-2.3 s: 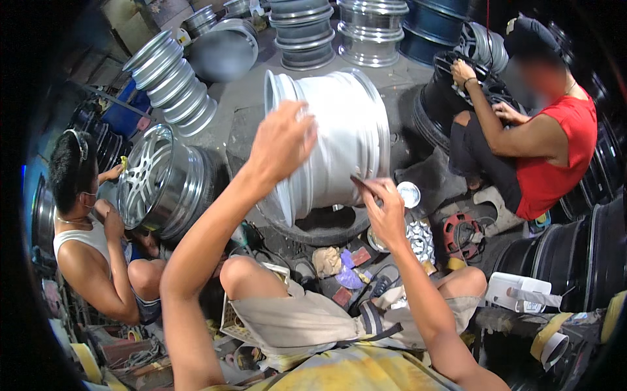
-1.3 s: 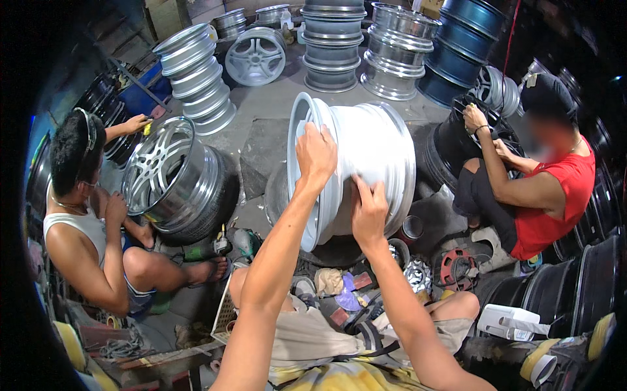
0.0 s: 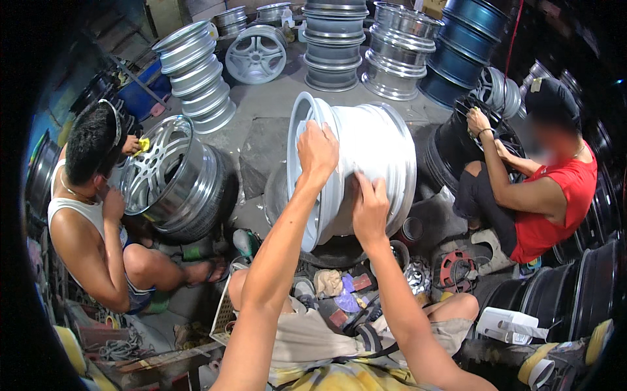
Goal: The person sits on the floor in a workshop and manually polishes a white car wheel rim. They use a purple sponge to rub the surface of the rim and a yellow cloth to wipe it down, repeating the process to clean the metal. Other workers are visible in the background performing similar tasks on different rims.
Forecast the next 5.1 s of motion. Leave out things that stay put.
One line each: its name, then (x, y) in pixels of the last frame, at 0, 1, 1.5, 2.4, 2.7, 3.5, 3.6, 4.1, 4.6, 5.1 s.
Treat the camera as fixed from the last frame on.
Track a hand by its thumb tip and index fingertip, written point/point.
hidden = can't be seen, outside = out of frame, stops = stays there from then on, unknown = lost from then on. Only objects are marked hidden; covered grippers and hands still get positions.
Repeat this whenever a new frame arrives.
purple sanding pad: (347, 283) (347, 283) (347, 283) (373, 253) (375, 250) (387, 229) (396, 212) (371, 167) (370, 166) (366, 123)
red-brown sandpaper piece: (357, 177) (357, 270) (355, 279) hidden hidden hidden hidden hidden hidden hidden
left hand: (326, 123)/(319, 131) (326, 113)/(317, 122) (356, 146)/(354, 121) (364, 255)/(358, 248) (361, 255)/(358, 254) (368, 239)/(357, 241) (364, 211)/(358, 195) (338, 104)/(331, 103) (325, 107)/(317, 116) (330, 109)/(325, 119)
right hand: (363, 191)/(360, 173) (345, 281)/(345, 275) (354, 283)/(353, 273) (377, 254)/(372, 244) (376, 248)/(373, 235) (383, 226)/(383, 223) (390, 209)/(388, 207) (363, 173)/(372, 173) (359, 167)/(367, 171) (360, 131)/(370, 137)

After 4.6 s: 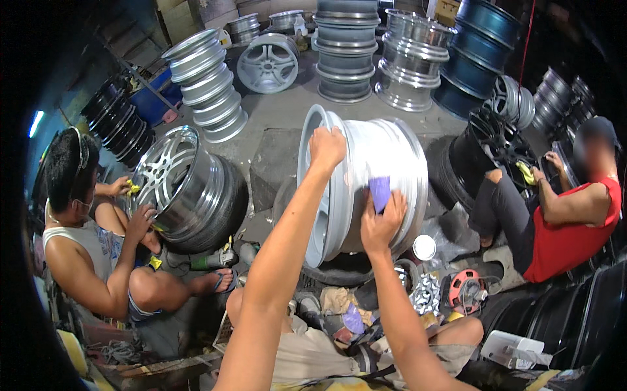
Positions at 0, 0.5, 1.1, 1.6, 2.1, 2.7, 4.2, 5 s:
purple sanding pad: (379, 193) (376, 146) (378, 172) (380, 187) (378, 151) (381, 169) (363, 212) (365, 207)
left hand: (334, 127)/(327, 136) (340, 129)/(335, 139) (337, 127)/(331, 136) (336, 130)/(331, 139) (341, 130)/(336, 137) (336, 131)/(331, 138) (329, 120)/(335, 128) (331, 118)/(342, 130)
right hand: (368, 192)/(377, 196) (370, 153)/(381, 160) (371, 177)/(381, 180) (365, 188)/(380, 189) (368, 159)/(385, 163) (370, 174)/(384, 175) (363, 223)/(357, 207) (368, 222)/(363, 204)

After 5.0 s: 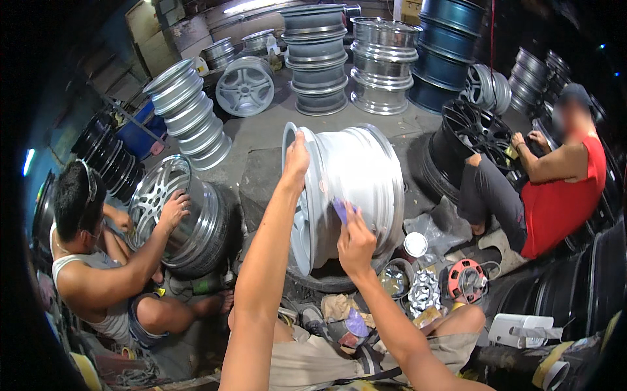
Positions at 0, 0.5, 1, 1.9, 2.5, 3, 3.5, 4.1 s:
purple sanding pad: (343, 210) (321, 195) (319, 195) (359, 289) (360, 320) stops
red-brown sandpaper piece: hidden hidden hidden hidden hidden (333, 346) (361, 297) (362, 283)
left hand: (300, 131)/(313, 140) (295, 131)/(318, 134) (294, 132)/(319, 136) (318, 146)/(293, 145) (305, 252)/(290, 229) (327, 299)/(307, 295) (351, 307)/(348, 297) (357, 293)/(357, 292)
right hand: (348, 223)/(340, 207) (328, 205)/(321, 187) (326, 208)/(317, 189) (366, 297)/(362, 289) (339, 342)/(341, 337) (338, 341)/(341, 341) (371, 300)/(363, 302) (372, 275)/(368, 281)

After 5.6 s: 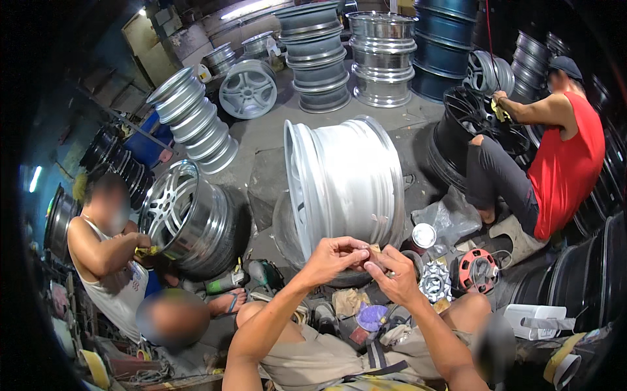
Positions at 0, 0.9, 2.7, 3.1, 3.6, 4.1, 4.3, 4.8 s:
red-brown sandpaper piece: (372, 252) (332, 189) (331, 168) (330, 192) (333, 153) (338, 188) (335, 188) (332, 191)
left hand: (364, 252)/(368, 248) (299, 135)/(309, 150) (300, 133)/(320, 135) (298, 134)/(319, 135) (308, 133)/(321, 138) (305, 125)/(302, 132) stops
right hand: (369, 266)/(369, 255) (328, 195)/(326, 183) (322, 187)/(322, 175) (321, 195)/(319, 183) (331, 163)/(331, 154) (334, 190)/(339, 185) (331, 192)/(338, 187) (326, 196)/(330, 187)

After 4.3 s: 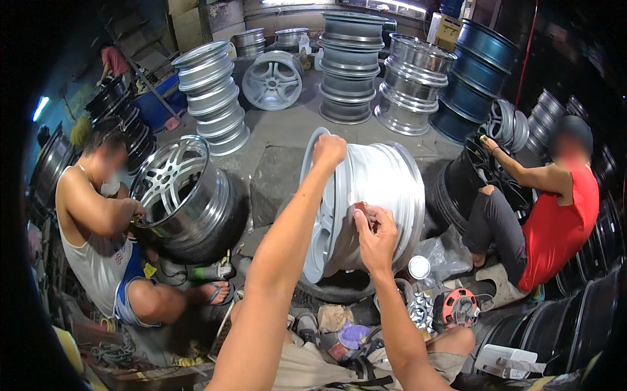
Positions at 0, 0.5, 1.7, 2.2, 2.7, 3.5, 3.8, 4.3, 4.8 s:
red-brown sandpaper piece: (362, 210) (362, 213) (351, 208) (355, 185) (354, 201) (359, 206) (362, 208) (361, 186) (363, 189)
right hand: (359, 213)/(365, 209) (355, 216)/(360, 209) (352, 210)/(355, 203) (352, 197)/(355, 190) (353, 204)/(354, 196) (356, 205)/(357, 198) (358, 208)/(359, 199) (359, 191)/(361, 184) (357, 189)/(360, 183)

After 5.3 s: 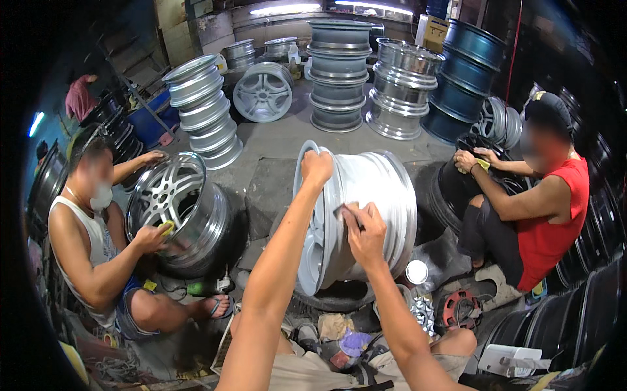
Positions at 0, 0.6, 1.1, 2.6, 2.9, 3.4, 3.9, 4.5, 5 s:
red-brown sandpaper piece: (347, 211) (348, 231) (351, 243) (351, 195) (357, 195) (353, 232) (357, 196) (355, 236) (376, 293)
left hand: (322, 151)/(316, 157) (319, 150)/(315, 156) (320, 152)/(315, 156) (314, 152)/(310, 157) (321, 151)/(315, 156) (320, 151)/(313, 156) (321, 150)/(316, 156) (323, 148)/(313, 154) (335, 235)/(297, 196)
right hand: (346, 209)/(348, 202) (345, 226)/(347, 222) (348, 244)/(350, 237) (344, 198)/(346, 199) (349, 198)/(352, 202) (348, 221)/(349, 223) (349, 195)/(352, 199) (345, 232)/(348, 235) (369, 291)/(374, 287)

